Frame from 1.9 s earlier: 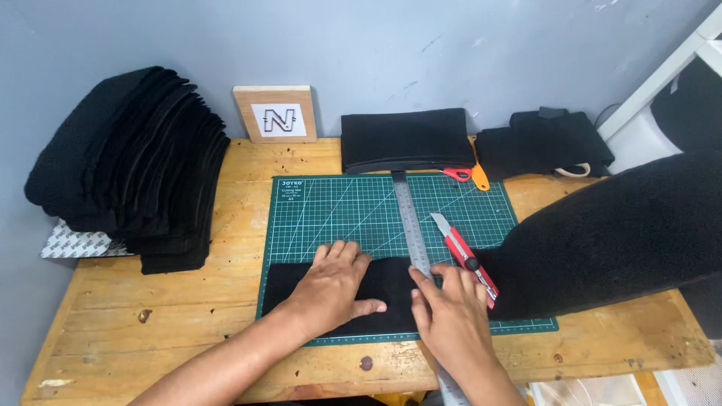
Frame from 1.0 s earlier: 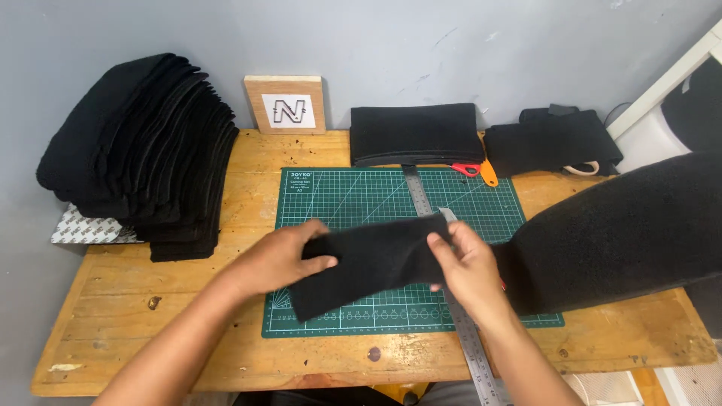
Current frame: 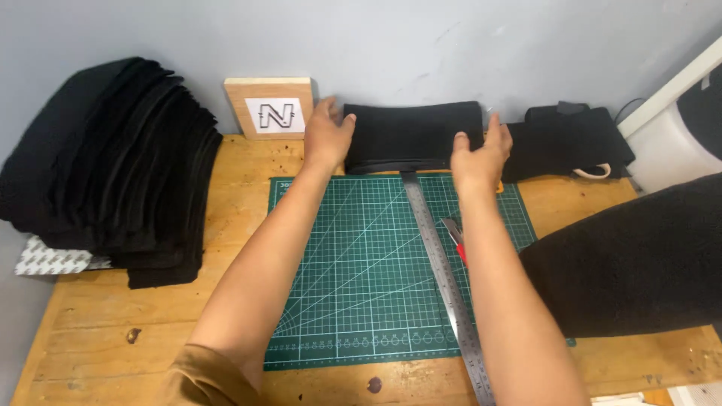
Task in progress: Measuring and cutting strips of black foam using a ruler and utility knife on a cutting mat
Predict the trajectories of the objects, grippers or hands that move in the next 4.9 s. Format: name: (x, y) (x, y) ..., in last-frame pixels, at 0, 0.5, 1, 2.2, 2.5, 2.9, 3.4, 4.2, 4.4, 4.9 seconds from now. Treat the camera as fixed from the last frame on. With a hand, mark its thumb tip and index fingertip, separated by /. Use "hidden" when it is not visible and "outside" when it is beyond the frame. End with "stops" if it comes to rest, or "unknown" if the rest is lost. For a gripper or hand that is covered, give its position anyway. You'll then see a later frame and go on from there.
steel ruler: (443, 276) (443, 276) (446, 298) (445, 294) (446, 294) (449, 297) (446, 292) (457, 295) (457, 297) (453, 287)
red utility knife: (459, 242) (459, 242) (459, 242) (486, 270) (485, 269) (482, 270) (475, 271) (478, 272) (474, 274) (472, 276)
left hand: (353, 116)/(334, 100) (402, 222)/(402, 216) (439, 313)/(433, 305) outside/(485, 366) outside/(487, 377) outside/(491, 379) outside/(496, 377) (485, 377)/(483, 379) (482, 371)/(484, 376) (465, 368)/(481, 355)
right hand: (458, 138)/(493, 118) (423, 317)/(426, 281) outside/(477, 355) (482, 316)/(481, 279) (483, 316)/(482, 278) (482, 323)/(481, 283) (490, 327)/(485, 290) (483, 320)/(488, 282) (484, 314)/(487, 280) (480, 315)/(485, 277)

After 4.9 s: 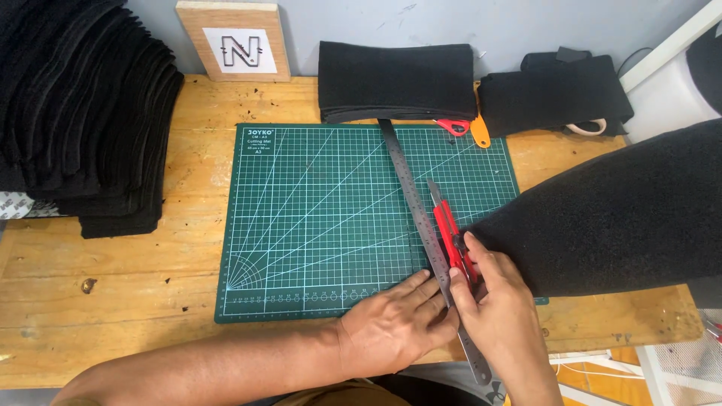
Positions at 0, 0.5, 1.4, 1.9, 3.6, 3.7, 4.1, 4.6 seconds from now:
long black foam strip: (600, 220) (600, 220) (585, 228) (575, 229) (539, 237) (535, 234) (523, 240) (519, 236)
steel ruler: (431, 244) (431, 242) (452, 227) (454, 225) (298, 242) stops
red utility knife: (450, 231) (449, 233) (456, 226) (459, 228) (300, 230) stops
left hand: (436, 324)/(453, 312) (429, 321)/(456, 306) (466, 333)/(456, 290) (450, 289)/(459, 284) (269, 295)/(342, 262) (328, 303)/(349, 277) (310, 300)/(330, 288) (299, 298)/(323, 293)
right hand: (457, 273)/(466, 234) (429, 271)/(462, 225) (461, 259)/(471, 227) (469, 258)/(478, 228) (564, 298)/(511, 309) (567, 297)/(513, 314) (581, 289)/(541, 269) (601, 296)/(561, 291)

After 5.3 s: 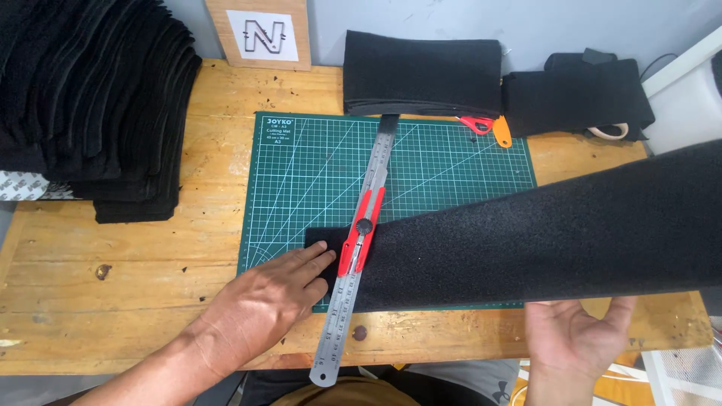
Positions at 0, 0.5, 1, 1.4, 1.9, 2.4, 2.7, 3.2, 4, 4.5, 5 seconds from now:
long black foam strip: (536, 242) (523, 246) (506, 247) (498, 243) (484, 245) (469, 249) (465, 253) (463, 259) (449, 254) (446, 259) (445, 259)
left hand: (304, 295)/(320, 285) (285, 290)/(296, 286) (270, 292)/(273, 289) (258, 290)/(261, 288) (250, 298)/(254, 286) (267, 305)/(266, 282) (265, 299)/(263, 274) (260, 284)/(250, 243) (273, 294)/(254, 239) (266, 286)/(252, 236) (262, 285)/(250, 239)
right hand: (627, 279)/(597, 249) (642, 276)/(607, 241) (647, 274)/(614, 242) (660, 274)/(620, 232) (660, 289)/(606, 229) (568, 294)/(555, 249) (517, 267)/(515, 314) (498, 277)/(494, 317) (415, 299)/(421, 268) (408, 306)/(413, 275) (416, 289)/(426, 257)

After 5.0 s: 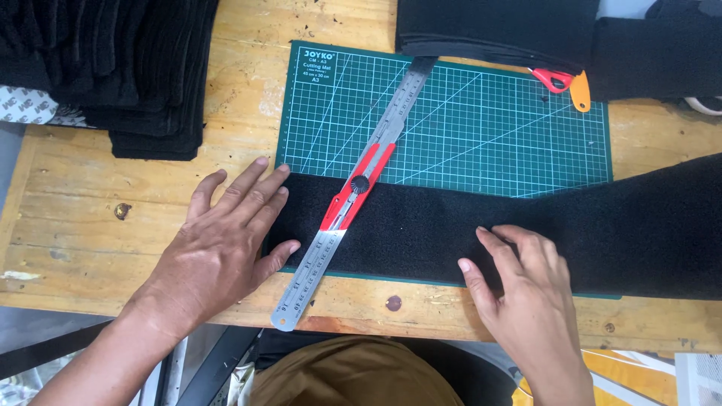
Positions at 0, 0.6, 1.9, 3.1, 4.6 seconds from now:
long black foam strip: (508, 240) (492, 239) (435, 246) (426, 229) (448, 237)
steel ruler: (354, 192) (354, 192) (354, 192) (408, 195) (409, 196)
red utility knife: (362, 180) (362, 180) (362, 180) (403, 174) (405, 177)
left hand: (295, 246)/(284, 193) (287, 246)/(297, 210) (250, 255)/(274, 218) (250, 247)/(275, 218) (341, 262)/(329, 260)
right hand: (465, 267)/(480, 233) (464, 268)/(478, 228) (301, 292)/(288, 248) (401, 273)/(394, 249) (441, 270)/(452, 236)

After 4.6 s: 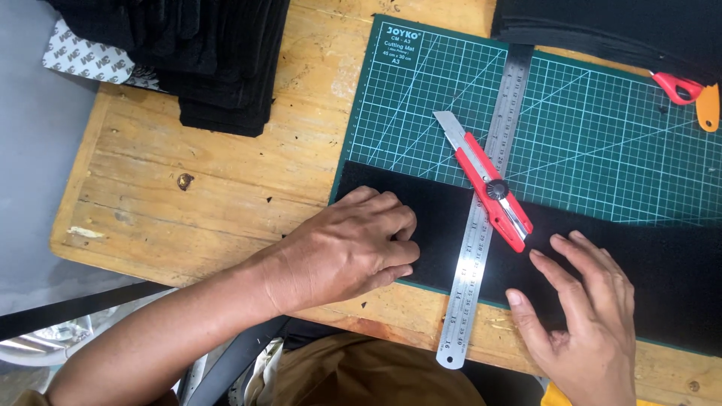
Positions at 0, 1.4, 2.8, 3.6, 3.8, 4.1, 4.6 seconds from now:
long black foam strip: (536, 259) (533, 260) (524, 260) (508, 256) (509, 255) (509, 255) (518, 256)
left hand: (407, 268)/(395, 264) (395, 262)/(392, 277) (328, 247)/(347, 217) (312, 240)/(337, 227) (312, 238)/(336, 227) (312, 236)/(337, 225) (320, 245)/(340, 223)

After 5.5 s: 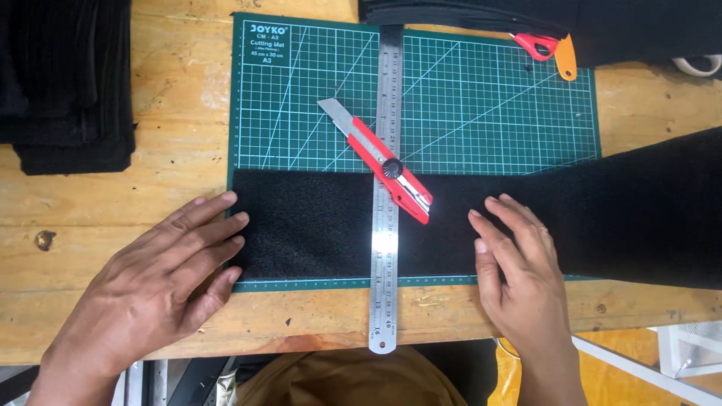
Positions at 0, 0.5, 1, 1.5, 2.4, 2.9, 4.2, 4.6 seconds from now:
long black foam strip: (479, 223) (478, 223) (486, 223) (472, 224) (408, 230) (409, 232) (443, 227) (471, 226)
left hand: (240, 275)/(242, 246) (240, 272)/(243, 245) (242, 271)/(246, 244) (242, 274)/(248, 243) (216, 265)/(239, 248) (216, 268)/(236, 249) (224, 293)/(258, 255) (246, 308)/(266, 257)
right hand: (480, 244)/(471, 215) (488, 241)/(479, 213) (487, 242)/(480, 214) (490, 242)/(483, 215) (483, 241)/(490, 215) (484, 242)/(490, 218) (478, 246)/(482, 219) (476, 247)/(483, 218)

